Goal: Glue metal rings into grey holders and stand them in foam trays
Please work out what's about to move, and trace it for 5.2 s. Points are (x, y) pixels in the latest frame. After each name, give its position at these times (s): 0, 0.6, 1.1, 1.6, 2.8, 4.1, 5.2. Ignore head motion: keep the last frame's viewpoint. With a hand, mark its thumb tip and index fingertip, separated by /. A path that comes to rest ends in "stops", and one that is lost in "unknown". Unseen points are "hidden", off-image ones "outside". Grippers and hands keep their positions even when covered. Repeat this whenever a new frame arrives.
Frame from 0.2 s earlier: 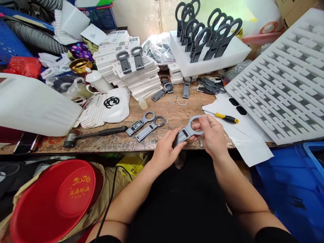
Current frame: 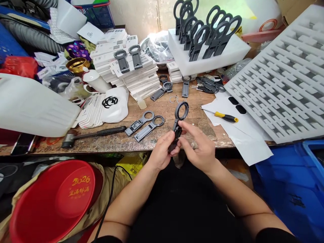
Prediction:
grey ring-ended holder: (178, 125) (182, 128) (189, 132) (160, 148) (152, 158) (182, 138) (168, 126)
yellow and black screwdriver: (222, 115) (222, 115) (222, 115) (221, 120) (196, 153) (215, 119) (215, 119)
left hand: (175, 130)/(182, 136) (182, 135)/(185, 141) (185, 142)/(183, 136) (161, 129)/(162, 132) (160, 143)/(157, 145) (157, 126)/(170, 132) (170, 126)/(176, 131)
right hand: (183, 138)/(182, 124) (179, 143)/(178, 141) (193, 134)/(192, 133) (222, 126)/(223, 121) (198, 157)/(195, 150) (190, 134)/(191, 138) (177, 156)/(168, 153)

